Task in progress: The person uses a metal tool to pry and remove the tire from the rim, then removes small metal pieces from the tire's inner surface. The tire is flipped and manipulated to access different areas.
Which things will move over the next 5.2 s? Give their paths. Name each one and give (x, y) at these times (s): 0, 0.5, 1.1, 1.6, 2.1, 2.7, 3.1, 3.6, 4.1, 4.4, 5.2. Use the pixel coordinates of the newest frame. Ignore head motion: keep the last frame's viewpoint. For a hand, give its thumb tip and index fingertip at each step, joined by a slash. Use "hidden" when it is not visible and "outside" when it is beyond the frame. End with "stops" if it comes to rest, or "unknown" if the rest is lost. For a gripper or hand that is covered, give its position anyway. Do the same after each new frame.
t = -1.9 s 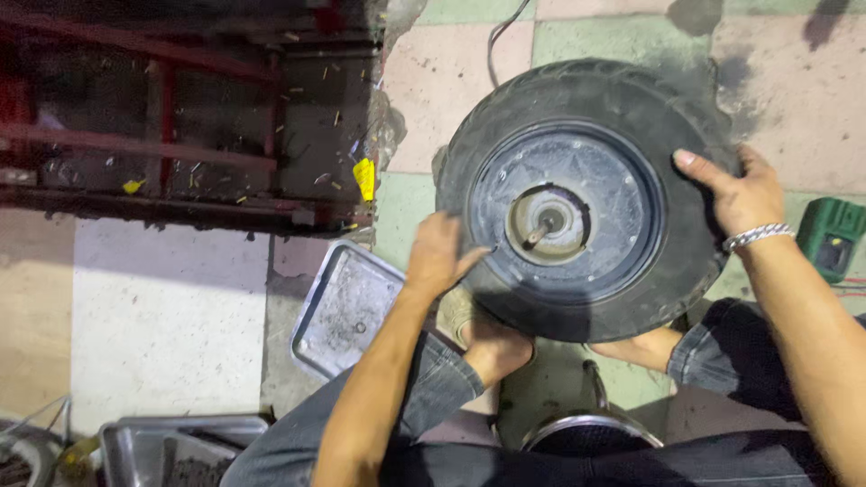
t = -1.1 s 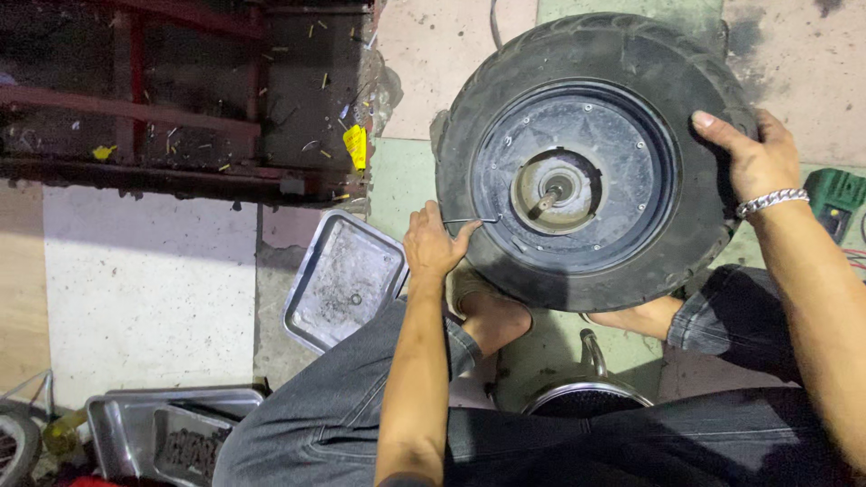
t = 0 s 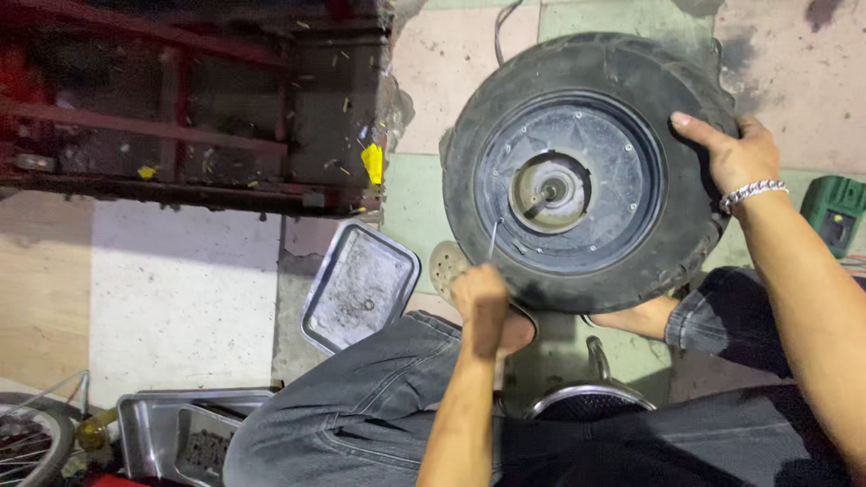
L-shaped metal hex key: (492, 245) (491, 247) (530, 250) (526, 264) (532, 266) (533, 264) (533, 270) (519, 251) (517, 261) (519, 263) (521, 276)
left hand: (496, 270)/(491, 280) (498, 280)/(494, 283) (502, 219)/(508, 237) (528, 264)/(521, 261) (532, 262)/(524, 265) (533, 259)/(526, 266) (526, 278)/(526, 266) (529, 263)/(528, 257) (527, 265)/(510, 267) (531, 267)/(510, 273) (559, 296)/(505, 306)
right hand: (683, 122)/(719, 122) (673, 126)/(724, 124) (671, 124)/(709, 122) (669, 130)/(709, 126) (669, 134)/(711, 131) (667, 138)/(713, 132) (671, 138)/(713, 133) (674, 132)/(736, 127) (678, 129)/(724, 123) (680, 129)/(727, 125) (681, 136)/(702, 135)

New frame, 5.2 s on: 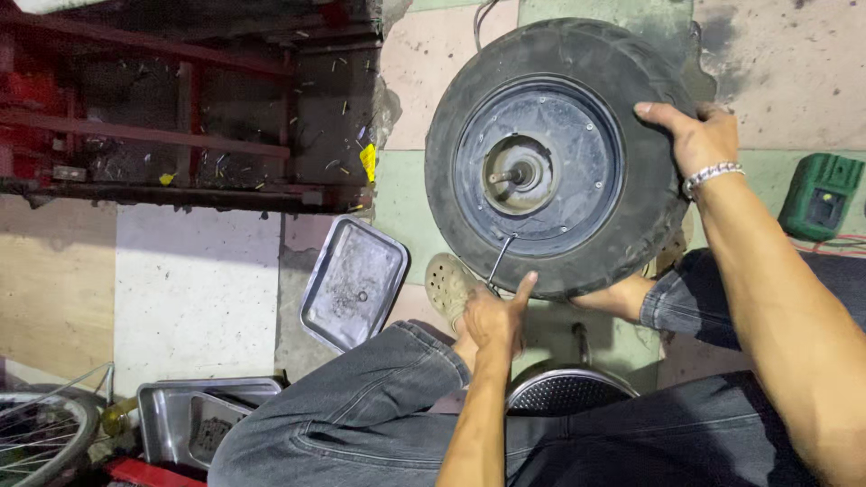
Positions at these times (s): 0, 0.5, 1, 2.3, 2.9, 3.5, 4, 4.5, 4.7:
black tire on blue-grey hub motor wheel: (556, 158) (554, 164) (547, 168) (553, 176) (554, 177) (558, 178) stops
L-shaped metal hex key: (499, 261) (514, 269) (528, 276) (546, 255) (554, 256) (557, 251) (555, 270) (604, 269) (609, 276)
left hand: (534, 279)/(485, 291) (672, 316)/(634, 315) (503, 235)/(495, 242) (536, 259)/(544, 248) (554, 253)/(545, 257) (560, 249)/(548, 258) (578, 305)/(557, 313) (619, 281)/(612, 295) (565, 245)/(558, 261)
right hand: (642, 111)/(670, 111) (644, 118)/(679, 112) (636, 120)/(691, 121) (640, 132)/(679, 131) (638, 135)/(690, 134) (644, 136)/(694, 133) stops

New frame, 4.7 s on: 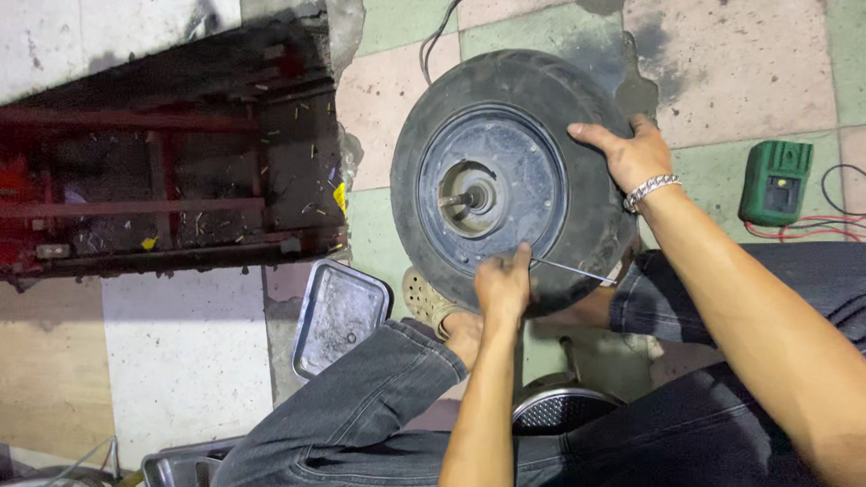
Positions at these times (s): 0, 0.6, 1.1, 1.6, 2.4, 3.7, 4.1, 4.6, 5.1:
black tire on blue-grey hub motor wheel: (510, 184) (512, 184) (494, 171) stops
L-shaped metal hex key: (568, 269) (440, 268) (443, 266) (445, 268) (450, 271) (421, 267) (417, 266) (419, 255) (418, 253)
left hand: (521, 246)/(518, 262) (414, 268)/(414, 256) (420, 266)/(419, 251) (451, 272)/(440, 252) (412, 262)/(420, 253) (408, 263)/(411, 253) (423, 279)/(407, 272) (411, 243)/(423, 256) (413, 246)/(407, 261)
right hand: (575, 130)/(626, 121) (575, 127)/(630, 120) (572, 149)/(628, 102) (491, 288)/(489, 263) (489, 291)/(487, 269) (436, 277)/(423, 259) (439, 271)/(425, 260) (427, 257)/(424, 246) (432, 259)/(427, 252)

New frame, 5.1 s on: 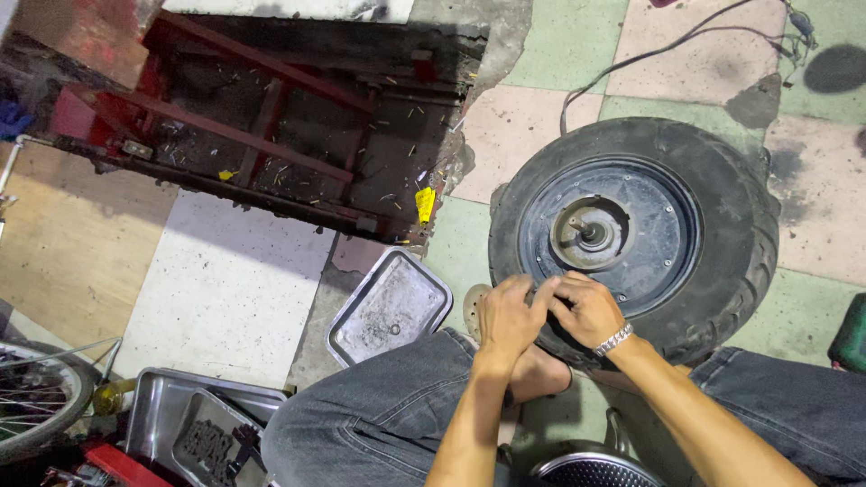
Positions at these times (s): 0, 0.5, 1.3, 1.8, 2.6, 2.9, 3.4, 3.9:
L-shaped metal hex key: (544, 288) (548, 282) (538, 279) (544, 279) (539, 264) (542, 260) (556, 248) (677, 250)
left hand: (551, 279)/(531, 292) (559, 286)/(549, 283) (525, 262)/(547, 274) (556, 272)/(547, 268) (546, 264)/(532, 260) (558, 286)/(544, 274) (575, 283)/(562, 279) (552, 275)/(559, 269)
right hand: (551, 299)/(547, 290) (560, 292)/(547, 277) (559, 288)/(554, 276) (557, 277)/(563, 266) (556, 270)/(555, 257) (556, 269)/(554, 256) (563, 267)/(559, 253) (655, 263)/(663, 253)

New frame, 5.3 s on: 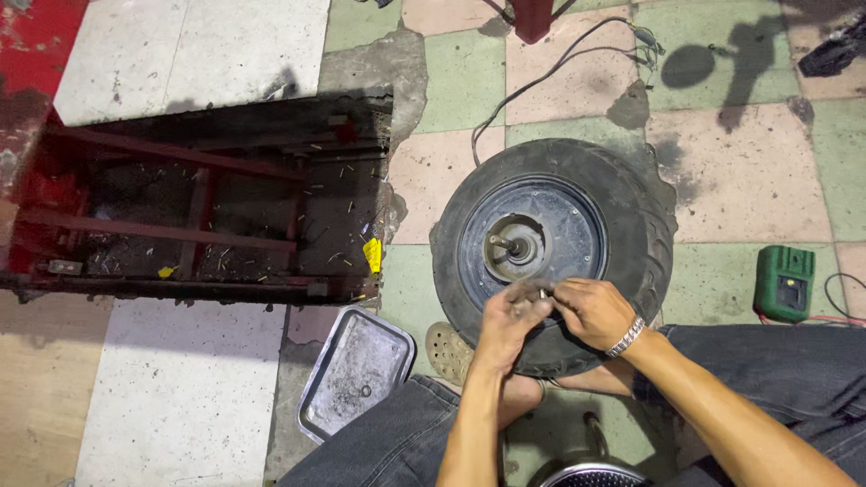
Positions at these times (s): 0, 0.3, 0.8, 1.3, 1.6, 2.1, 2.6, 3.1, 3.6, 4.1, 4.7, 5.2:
L-shaped metal hex key: (544, 294) (537, 291) (549, 300) (539, 303) (546, 308) (537, 308) (546, 305) (542, 304) (538, 311) (627, 257) (580, 275) (577, 278)
left hand: (544, 301)/(548, 289) (533, 275)/(540, 288) (547, 287)/(554, 302) (536, 287)/(551, 304) (541, 297)/(548, 302) (550, 305)/(539, 303) (551, 312)/(539, 305) (550, 323)/(538, 309) (557, 312)/(550, 310) (535, 313)/(539, 319) (592, 294)/(574, 265) (577, 260)/(565, 273)
right hand: (561, 306)/(554, 296) (558, 309)/(545, 292) (562, 313)/(546, 297) (563, 315)/(550, 301) (558, 318)/(552, 302) (555, 318)/(552, 301) (559, 317)/(547, 298) (555, 312)/(545, 294) (558, 313)/(554, 300) (616, 264)/(619, 252) (594, 283)/(582, 268) (582, 291)/(581, 279)

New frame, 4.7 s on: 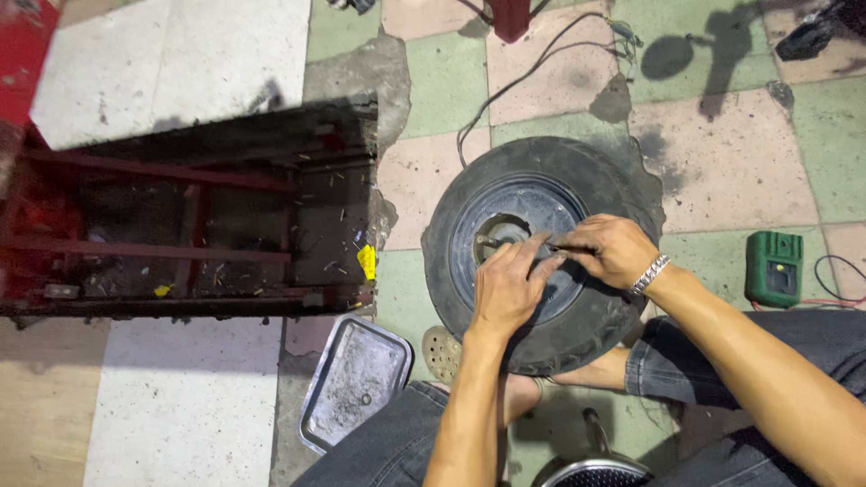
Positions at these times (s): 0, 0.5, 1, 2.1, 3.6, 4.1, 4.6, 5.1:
black tire on blue-grey hub motor wheel: (541, 254) (541, 254) (541, 254) (541, 254) (541, 254) (541, 254) (541, 254) (563, 266)
L-shaped metal hex key: (555, 246) (553, 250) (543, 256) (555, 260) (552, 266) (551, 258) (567, 251) (611, 138)
left hand: (563, 261)/(545, 234) (551, 231)/(541, 246) (541, 244)/(538, 264) (543, 253)/(562, 241) (562, 261)/(552, 261) (563, 276)/(548, 266) (588, 267)/(580, 270) (547, 246)/(545, 263)
right hand: (572, 256)/(558, 241) (559, 263)/(558, 251) (562, 271)/(556, 260) (573, 269)/(563, 255) (575, 274)/(575, 261) (588, 271)/(573, 247) (596, 269)/(575, 245) (614, 174)/(616, 152)

